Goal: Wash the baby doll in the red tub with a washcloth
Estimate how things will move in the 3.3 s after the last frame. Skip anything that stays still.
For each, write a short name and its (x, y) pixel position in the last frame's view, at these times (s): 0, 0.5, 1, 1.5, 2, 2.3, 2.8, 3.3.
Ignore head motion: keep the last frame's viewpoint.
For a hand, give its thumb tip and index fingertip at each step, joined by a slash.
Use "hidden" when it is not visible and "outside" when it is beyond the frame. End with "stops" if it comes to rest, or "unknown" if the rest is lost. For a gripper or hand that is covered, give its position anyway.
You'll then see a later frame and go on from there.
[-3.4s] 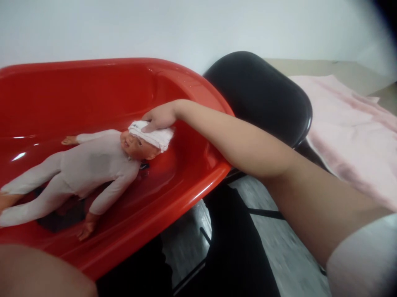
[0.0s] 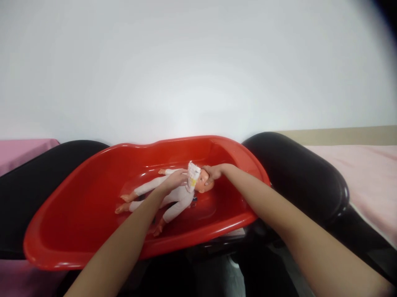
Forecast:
white washcloth: (193, 176) (194, 180) (191, 176) (192, 178) (197, 175) (199, 178) (188, 174) (205, 178)
left hand: (190, 176)/(193, 174) (197, 192)/(192, 168) (191, 187)/(191, 171) (189, 185)/(189, 173) (196, 182)/(195, 169) (199, 188)/(198, 167) (190, 169)/(195, 170) (199, 186)/(205, 170)

